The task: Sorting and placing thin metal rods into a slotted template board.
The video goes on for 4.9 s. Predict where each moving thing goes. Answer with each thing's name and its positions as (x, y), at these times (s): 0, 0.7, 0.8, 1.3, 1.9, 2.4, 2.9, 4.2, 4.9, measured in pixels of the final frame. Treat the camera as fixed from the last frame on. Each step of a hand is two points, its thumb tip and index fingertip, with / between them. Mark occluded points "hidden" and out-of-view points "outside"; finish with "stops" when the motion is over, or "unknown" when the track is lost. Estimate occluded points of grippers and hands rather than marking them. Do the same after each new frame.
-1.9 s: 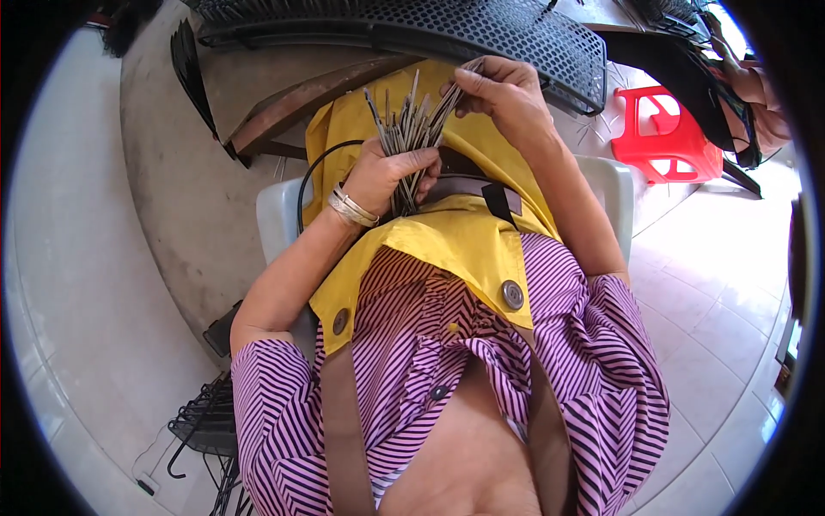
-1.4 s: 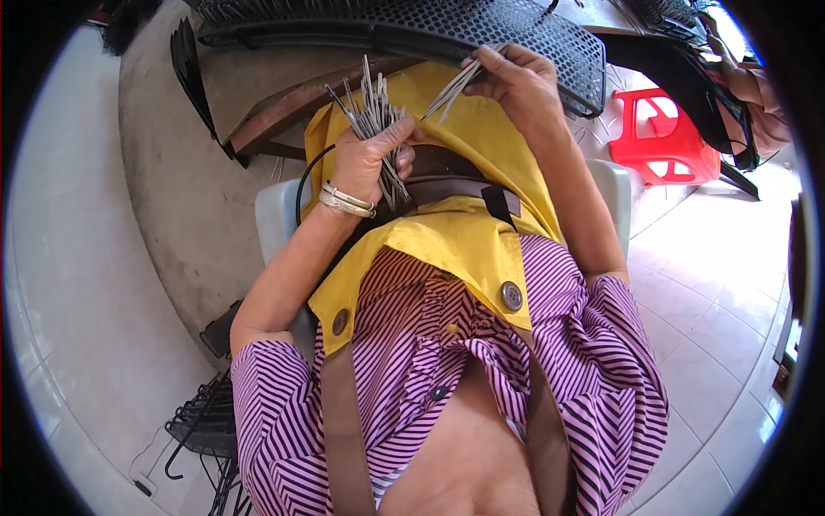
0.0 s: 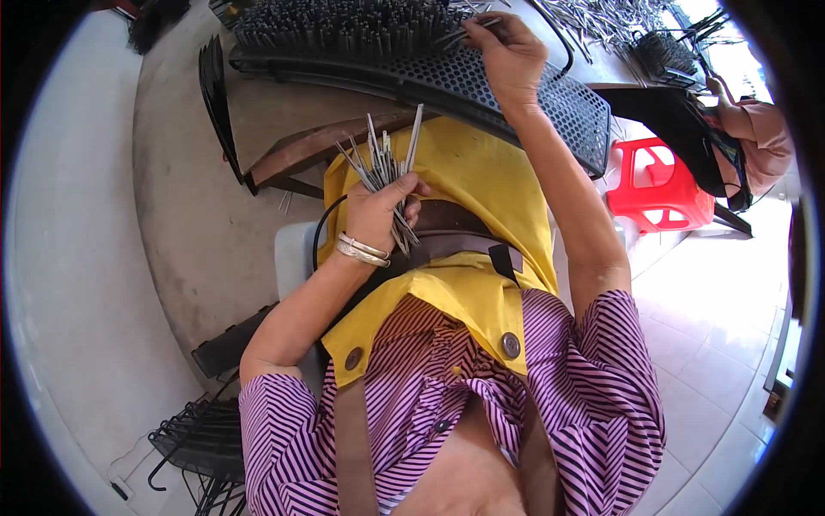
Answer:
large bundle of thin metal rods: (388, 181) (389, 179) (390, 179) (388, 178) (394, 177) (406, 181) (404, 181) (401, 181) (410, 187)
small bunch of thin metal rods: (414, 138) (416, 139) (418, 139) (418, 138) (423, 137) (494, 53) (475, 28) hidden hidden
left hand: (412, 175)/(415, 182) (412, 177)/(416, 184) (413, 177)/(417, 184) (414, 174)/(416, 184) (418, 175)/(419, 184) (433, 181)/(431, 189) (432, 186)/(429, 188) (431, 183)/(431, 187) (441, 192)/(439, 192)
right hand: (469, 26)/(473, 20) (431, 18)/(434, 12) (433, 16)/(436, 10) (445, 19)/(452, 21) (445, 66)/(455, 59) (531, 46)/(519, 47) (489, 29)/(488, 26) (467, 30)/(469, 36) (465, 31)/(467, 31)

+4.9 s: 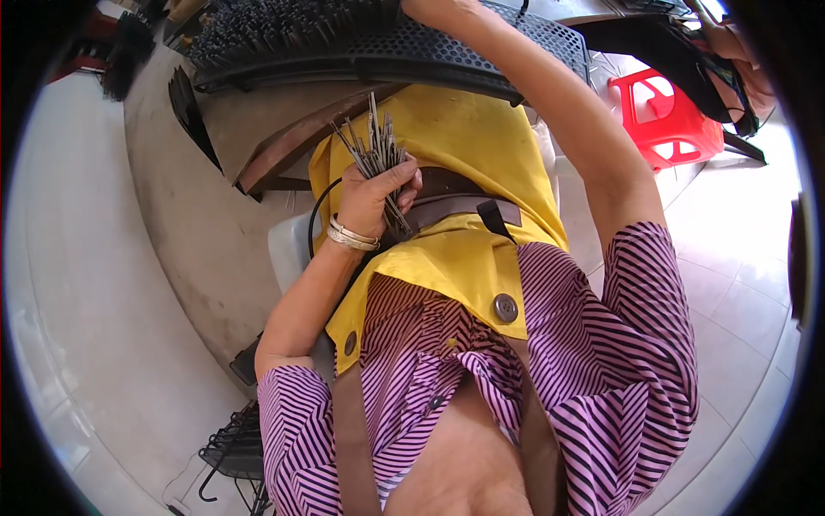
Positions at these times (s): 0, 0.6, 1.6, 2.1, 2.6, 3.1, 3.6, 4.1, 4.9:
small bunch of thin metal rods: hidden hidden hidden (387, 125) (417, 54) outside hidden hidden hidden
right hand: outside (399, 5)/(401, 6) (401, 1)/(407, 2) (384, 121)/(375, 113) (437, 28)/(432, 32) outside outside/(401, 1) outside outside

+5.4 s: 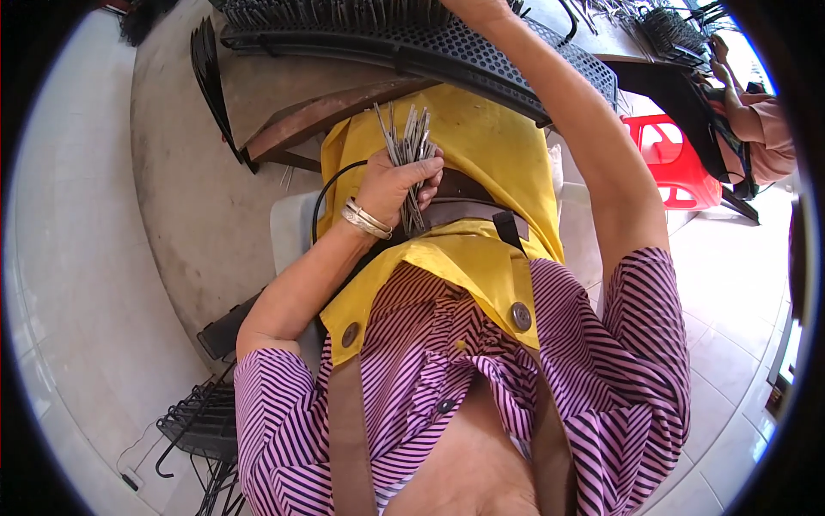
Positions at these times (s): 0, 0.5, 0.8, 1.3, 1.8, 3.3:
large bundle of thin metal rods: (409, 160) (410, 159) (407, 157) (413, 160) (393, 149) (395, 155)
small bunch of thin metal rods: hidden hidden hidden (443, 132) (471, 40) hidden
left hand: (438, 162)/(438, 157) (439, 165)/(439, 159) (437, 162)/(437, 158) (442, 163)/(444, 165) (419, 144)/(421, 143) (419, 147)/(423, 144)
right hand: outside (438, 2)/outside (437, 85)/(440, 69) (450, 107)/(446, 113) (504, 26)/(496, 29) (417, 14)/(436, 6)

